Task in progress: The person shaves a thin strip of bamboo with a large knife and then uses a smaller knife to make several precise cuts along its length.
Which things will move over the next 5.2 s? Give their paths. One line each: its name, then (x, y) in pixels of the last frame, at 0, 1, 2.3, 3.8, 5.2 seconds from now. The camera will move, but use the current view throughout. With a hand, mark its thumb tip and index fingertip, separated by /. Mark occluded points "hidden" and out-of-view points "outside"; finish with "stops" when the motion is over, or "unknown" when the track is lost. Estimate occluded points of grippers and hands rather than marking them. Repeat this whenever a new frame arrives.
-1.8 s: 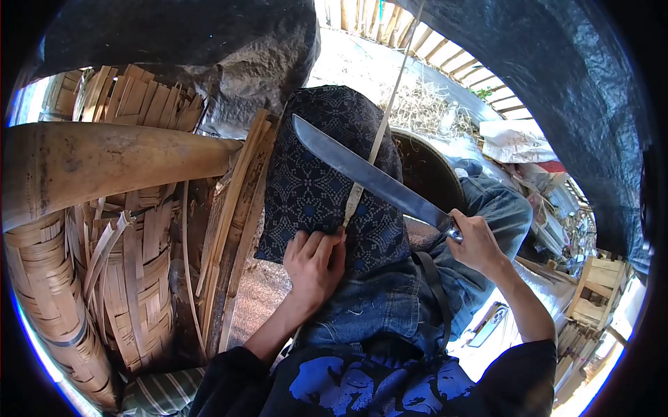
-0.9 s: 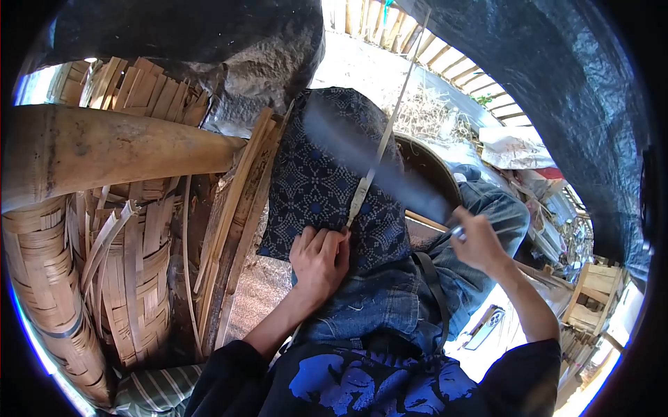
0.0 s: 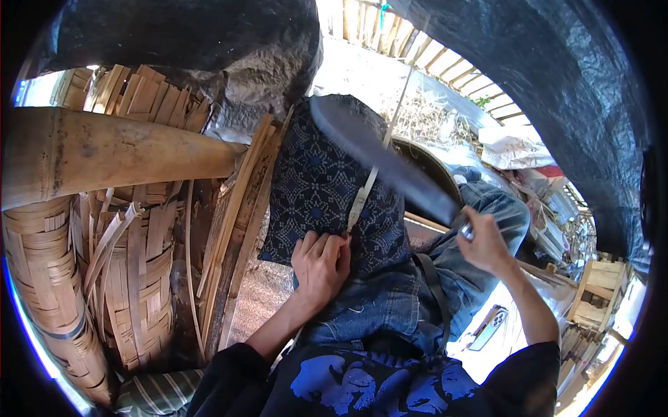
large steel knife: (395, 170) (409, 146) (414, 140) (386, 166) (382, 171)
thin bamboo strip: (374, 174) (376, 164) (368, 162) (361, 162) (370, 156)
left hand: (344, 238)/(341, 247) (337, 254)/(322, 254) (325, 233)/(316, 262) (347, 271)/(337, 229) (356, 257)/(348, 213)
right hand: (459, 234)/(458, 215) (456, 236)/(467, 208) (456, 212)/(457, 197) (448, 221)/(448, 197) (450, 215)/(449, 199)

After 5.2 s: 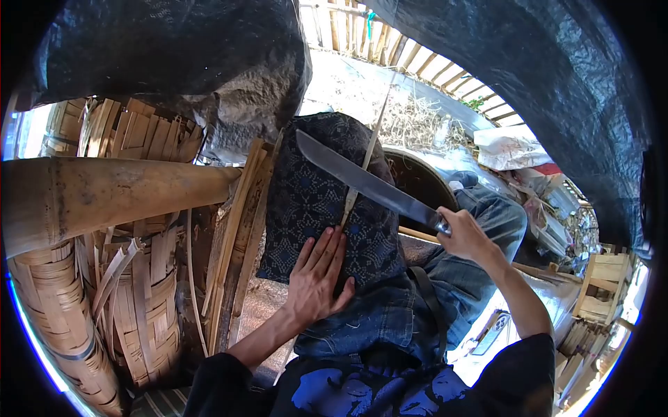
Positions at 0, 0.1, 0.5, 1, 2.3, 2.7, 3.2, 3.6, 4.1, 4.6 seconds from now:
large steel knife: (374, 188) (379, 174) (387, 164) (392, 151) (420, 117) (411, 125) (370, 180) (369, 186) (378, 166) (399, 144)
left hand: (350, 277)/(340, 235) (348, 278)/(338, 236) (347, 278)/(337, 236) (349, 277)/(339, 234) (347, 267)/(331, 222) stops
right hand: (443, 228)/(442, 211) (446, 228)/(443, 212) (447, 225)/(446, 202) (451, 223)/(450, 200) (455, 195)/(457, 176) (453, 200)/(456, 179) (440, 223)/(434, 205) (439, 229)/(436, 212) (445, 224)/(445, 204) (449, 216)/(448, 200)

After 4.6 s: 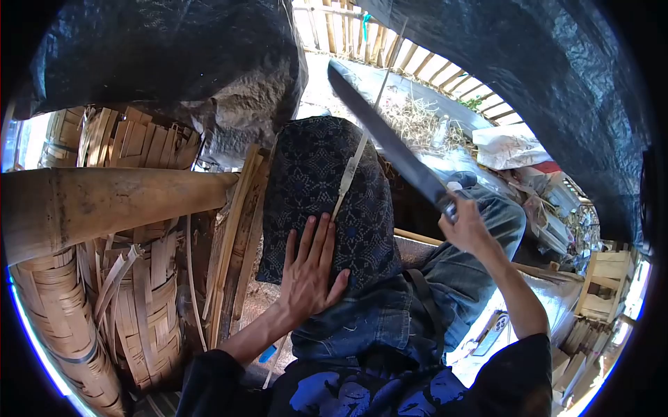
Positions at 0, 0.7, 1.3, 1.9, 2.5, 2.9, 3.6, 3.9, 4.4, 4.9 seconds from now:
large steel knife: (395, 147) (408, 134) (373, 178) (410, 134) (399, 154) (412, 137) (391, 173) (397, 161) (380, 193) (368, 218)
thin bamboo strip: hidden hidden (345, 176) (345, 176) (347, 177) (348, 177) (346, 179) (346, 177) (333, 187) (340, 182)
right hand: (445, 218)/(444, 201) (451, 211)/(453, 189) (437, 238)/(433, 222) (453, 205)/(459, 179) (465, 198)/(465, 178) (465, 189)/(465, 168) (469, 208)/(463, 187) (469, 207)/(465, 189) (430, 256)/(430, 248) (431, 276)/(440, 251)

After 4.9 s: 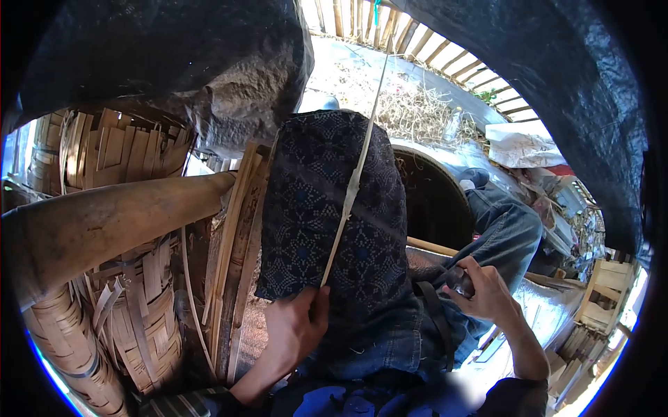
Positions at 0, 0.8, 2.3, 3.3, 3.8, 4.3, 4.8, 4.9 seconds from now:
large steel knife: (381, 229) (362, 235) (371, 235) (347, 285) (367, 205) (372, 205) (371, 198) (367, 225)
thin bamboo strip: (352, 191) (350, 196) (366, 207) (370, 192) (372, 185) stops
left hand: (325, 290)/(317, 306) (331, 290)/(324, 305) (330, 309)/(340, 321) (333, 311)/(340, 321) (335, 311)/(343, 321) stops
right hand: (446, 296)/(458, 269) (425, 288)/(443, 271) (429, 281)/(447, 273) (418, 302)/(435, 275) (429, 249)/(450, 239) (428, 252)/(446, 244) (433, 245)/(452, 235) (423, 274)/(440, 260)

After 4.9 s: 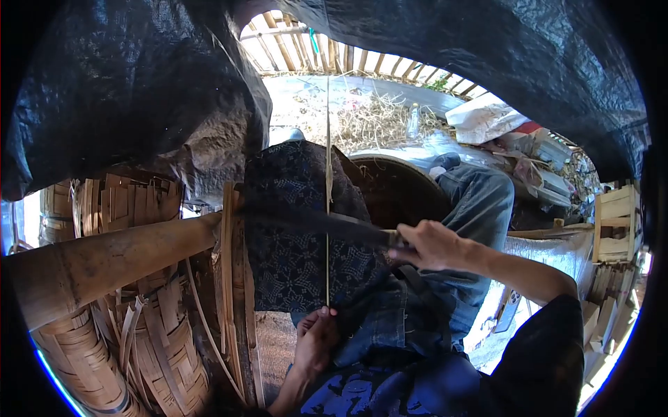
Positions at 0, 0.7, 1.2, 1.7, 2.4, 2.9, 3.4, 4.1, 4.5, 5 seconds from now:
large steel knife: (332, 225) (313, 247) (329, 221) (324, 251) (331, 222) (324, 235) (323, 249) (322, 192) (326, 194) (321, 187)
left hand: (325, 308)/(335, 314) (311, 312)/(324, 322) (316, 307)/(330, 319) (318, 303)/(332, 316) (319, 305)/(333, 318) (313, 307)/(326, 318) (306, 322)/(318, 334) (318, 317)/(329, 328) stops
right hand: (392, 255)/(407, 240) (379, 273)/(397, 256) (393, 254)/(411, 238) (393, 262)/(411, 241) (392, 248)/(402, 246) (388, 254)/(405, 237) (384, 265)/(402, 247) (381, 213)/(402, 205) (389, 221)/(410, 208) (378, 213)/(399, 203)

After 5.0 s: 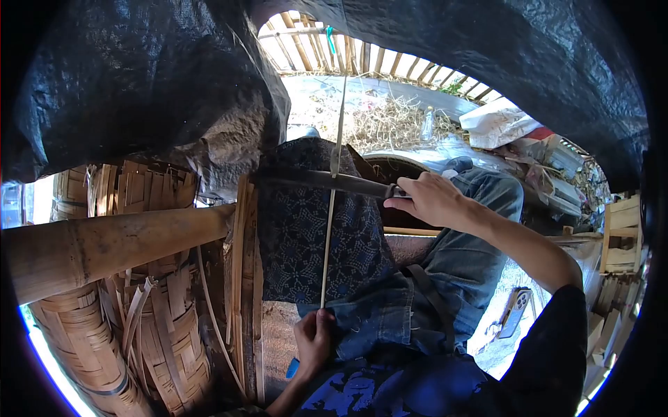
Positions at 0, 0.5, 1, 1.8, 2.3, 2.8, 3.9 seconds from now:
large steel knife: (334, 181) (328, 181) (333, 184) (335, 243) (352, 233) (348, 240) hidden
left hand: (321, 311)/(333, 323) (323, 311)/(333, 321) (322, 312)/(332, 321) (321, 310)/(331, 321) (325, 313)/(332, 321) (327, 316)/(329, 323) (319, 318)/(320, 318)
right hand: (388, 209)/(409, 200) (380, 207)/(404, 200) (390, 216)/(411, 207) (403, 256)/(419, 240) (416, 262)/(430, 257) (411, 265)/(435, 253) (478, 351)/(476, 349)

